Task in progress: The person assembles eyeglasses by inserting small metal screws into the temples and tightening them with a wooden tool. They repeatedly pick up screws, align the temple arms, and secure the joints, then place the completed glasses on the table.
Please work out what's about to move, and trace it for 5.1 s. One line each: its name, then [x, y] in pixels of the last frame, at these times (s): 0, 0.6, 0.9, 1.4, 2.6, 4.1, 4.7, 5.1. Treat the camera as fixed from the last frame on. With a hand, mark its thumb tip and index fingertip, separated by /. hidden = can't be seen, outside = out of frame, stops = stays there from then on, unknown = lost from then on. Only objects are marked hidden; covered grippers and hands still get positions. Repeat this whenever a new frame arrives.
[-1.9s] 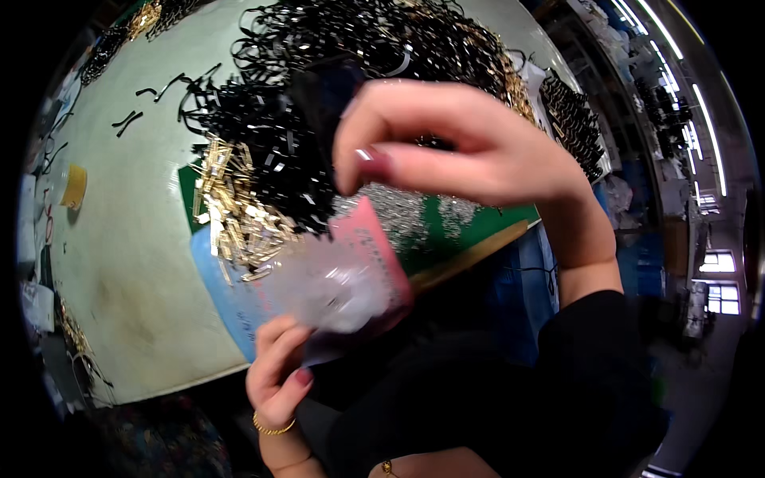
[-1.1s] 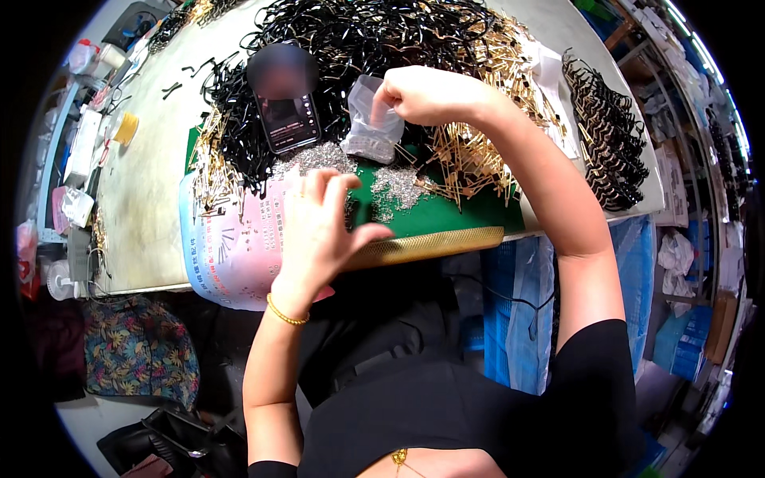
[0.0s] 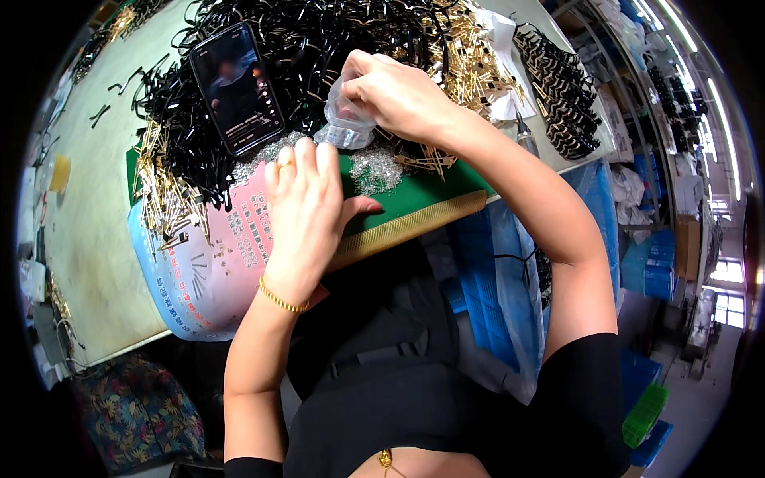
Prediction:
black corded electric screwdriver: [526, 139] [526, 139] [526, 139] [526, 139] [528, 144] [419, 100] [475, 208] [431, 242]
left hand: [372, 201]/[328, 162] [378, 198]/[328, 159] [357, 182]/[313, 152] [264, 171]/[248, 192] [308, 308]/[307, 298] [227, 270]/[227, 270] [162, 255]/[158, 241] [239, 279]/[234, 266]
right hand: [351, 107]/[351, 102] [432, 214]/[431, 212] [408, 231]/[413, 225] [367, 224]/[365, 206] [518, 137]/[534, 123] [406, 100]/[416, 91] [439, 212]/[441, 206] [397, 256]/[369, 237]

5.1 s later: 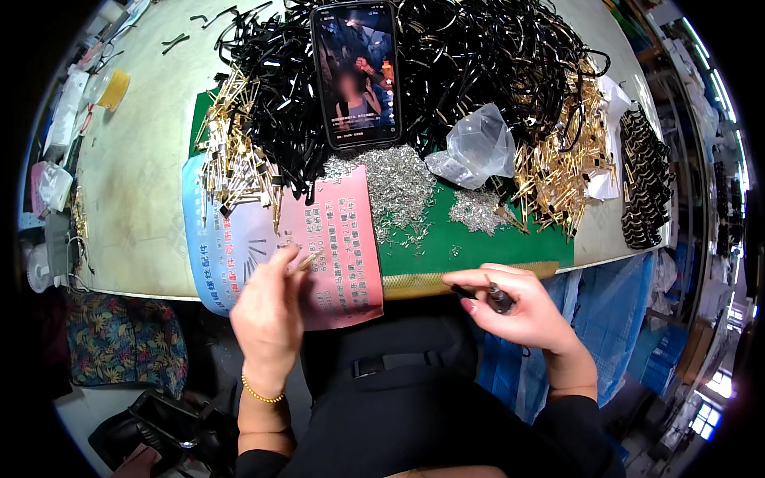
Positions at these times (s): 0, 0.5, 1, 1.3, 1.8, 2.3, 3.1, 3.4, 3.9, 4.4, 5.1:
black corded electric screwdriver: [502, 301] [493, 318] [477, 341] [512, 285] hidden hidden hidden hidden [478, 282] [506, 324] [468, 314]
black and gold temple arm: [461, 292] [429, 312] [434, 334] [393, 311] [456, 220] [405, 231] [445, 231] [420, 232] [426, 221] [447, 235] [408, 246]
left hand: [297, 276]/[297, 263] [408, 320]/[412, 312] [409, 340]/[420, 328] [383, 314]/[393, 304] [437, 272]/[440, 262] [395, 276]/[395, 265] [429, 279]/[430, 274] [410, 278]/[409, 270] [407, 268]/[412, 256] [411, 272]/[417, 251] [392, 270]/[392, 249]
right hand: [468, 305]/[449, 280] [457, 322]/[441, 304] [456, 354]/[450, 334] [493, 291]/[494, 254] [490, 278]/[473, 254] [490, 273]/[471, 247] [494, 278]/[472, 254] [490, 275]/[468, 251] [456, 276]/[440, 238] [458, 291]/[444, 271] [446, 326]/[437, 305]

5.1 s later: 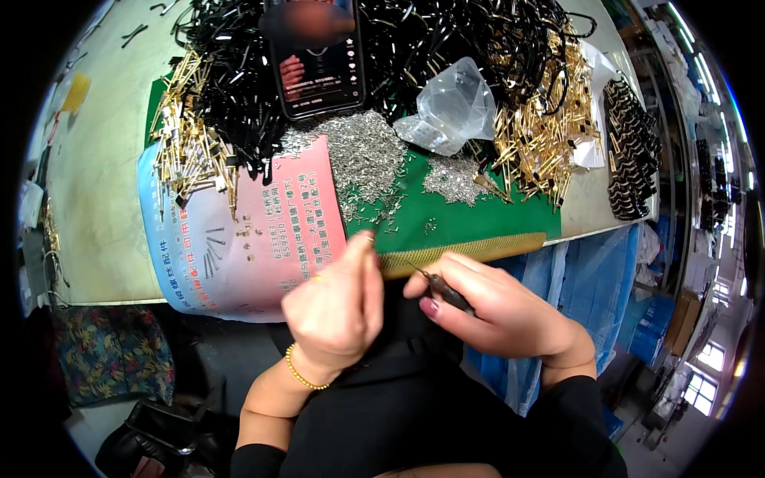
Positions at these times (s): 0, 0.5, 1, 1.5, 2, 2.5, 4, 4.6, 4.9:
black corded electric screwdriver: [452, 295] [452, 256] [313, 168] [340, 172] [538, 243] [497, 254] hidden hidden hidden
black and gold temple arm: [380, 222] [410, 224] [189, 213] [210, 192] [189, 291] [352, 339] [322, 324] [314, 313] [314, 313]
black and gold temple arm: hidden hidden hidden hidden [491, 230] [467, 243] [392, 210] stops
left hand: [364, 250]/[362, 226] [381, 280]/[403, 276] [207, 229]/[216, 211] [195, 192]/[187, 187] [169, 231]/[162, 200] [421, 294]/[428, 286] [382, 257]/[386, 246] stops
right hand: [428, 310]/[417, 287] [398, 236]/[396, 240] [301, 183]/[317, 160] [261, 163]/[277, 151] [498, 236]/[494, 221] [454, 248]/[449, 246] [478, 257]/[454, 229] [477, 258]/[448, 230] [476, 259]/[446, 231]

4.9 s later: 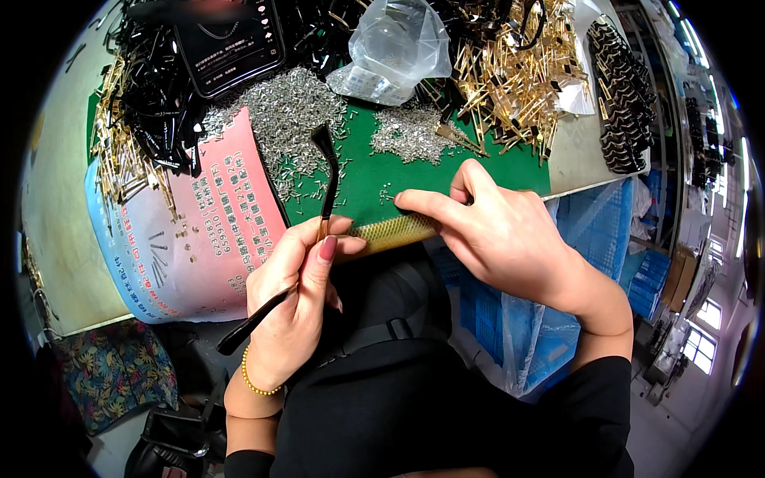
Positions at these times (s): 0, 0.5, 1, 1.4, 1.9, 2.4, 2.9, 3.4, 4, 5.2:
black corded electric screwdriver: hidden [456, 276] [475, 298] [448, 241] [427, 230] [426, 229] [395, 245] [348, 267] hidden [356, 230]
black and gold temple arm: [263, 313] [276, 297] [373, 315] [369, 337] [249, 296] [260, 331] [170, 325] [172, 398] [185, 338] [207, 215]
black and gold temple arm: [332, 182] [338, 175] [376, 179] [351, 174] [367, 181] [371, 183] [142, 201] [87, 338] [119, 232] [210, 193]
black eyeglass frame front: hidden hidden hidden hidden hidden hidden hidden [248, 223] [259, 250] [282, 305]
left hand: [324, 237]/[337, 220] [328, 236]/[341, 214] [339, 243]/[341, 209] [334, 248]/[335, 222] [338, 263]/[377, 272] [327, 264]/[352, 261] [175, 241]/[188, 213] [136, 310]/[116, 270] [197, 221]/[206, 192] [246, 222]/[252, 212]
right hand: [449, 228]/[409, 197] [402, 261]/[363, 222] [404, 267]/[386, 226] [408, 249]/[399, 210] [356, 206]/[378, 224] [363, 221]/[381, 224] outside [300, 318]/[297, 283] [404, 232]/[353, 198] [367, 247]/[293, 231]

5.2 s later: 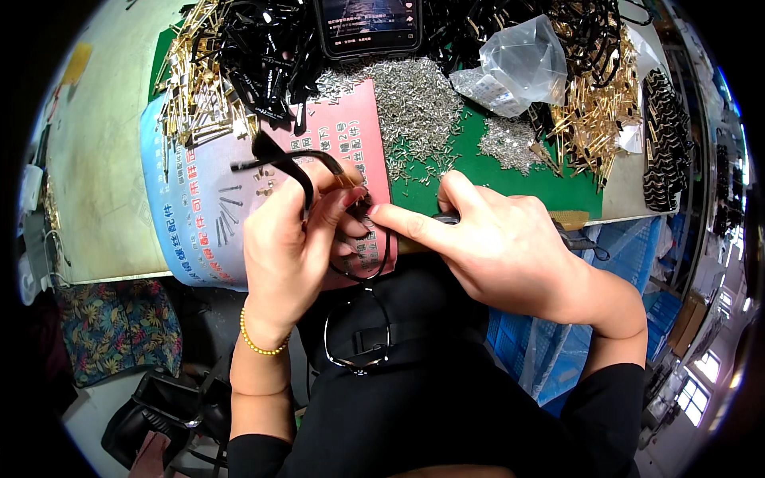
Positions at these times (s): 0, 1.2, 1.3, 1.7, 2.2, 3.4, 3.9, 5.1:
black corded electric screwdriver: [452, 220] [543, 213] [554, 216] [501, 209] [494, 209] [569, 239] [554, 214] [567, 99]
black and gold temple arm: [299, 177] [322, 152] [313, 143] [166, 130] [192, 224] [286, 312] [301, 296] [83, 212]
black and gold temple arm: [308, 154] [334, 127] [325, 118] [252, 46] [252, 46] [222, 47] [212, 48] [113, 153]
black eyeglass frame front: [362, 283] [361, 286] [361, 283] [346, 179] [346, 179] [335, 160] [331, 156] [108, 224]
left hand: [342, 192]/[350, 183] [350, 182]/[349, 164] [340, 167]/[344, 158] [205, 148]/[218, 107] [240, 230]/[239, 214] [342, 258]/[347, 254] [341, 251]/[334, 248] [173, 135]/[161, 148]
right hand: [455, 239]/[391, 211] [413, 219]/[388, 172] [430, 210]/[405, 171] [489, 227]/[443, 184] [487, 225]/[435, 184] [444, 257]/[385, 231] [441, 251]/[389, 229] [561, 105]/[575, 108]

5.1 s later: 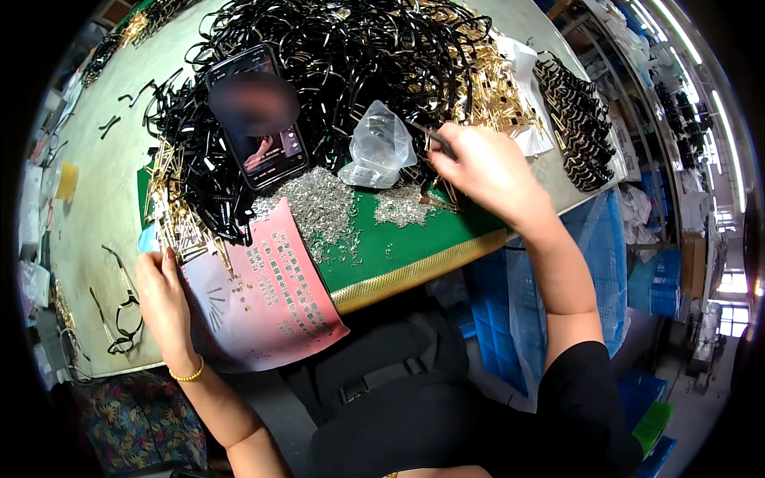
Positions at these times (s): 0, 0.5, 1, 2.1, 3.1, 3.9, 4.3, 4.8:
black corded electric screwdriver: [445, 146] [515, 155] [409, 294] [432, 306] hidden [425, 294] [410, 291] hidden
black and gold temple arm: hidden hidden [316, 309] [381, 317] [332, 255] [355, 238] [372, 246] [161, 304]
left hand: [165, 255]/[158, 266] [166, 273]/[160, 260] [286, 301]/[274, 291] [357, 329]/[358, 321] [337, 300]/[342, 289] [353, 293]/[351, 274] [352, 292]/[347, 268] [176, 271]/[172, 264]
right hand: [440, 154]/[456, 150] [487, 160]/[483, 141] [381, 319]/[359, 304] [404, 325]/[384, 310] [439, 268]/[406, 254] [390, 294]/[365, 270] [398, 309]/[383, 266] [246, 235]/[244, 222]

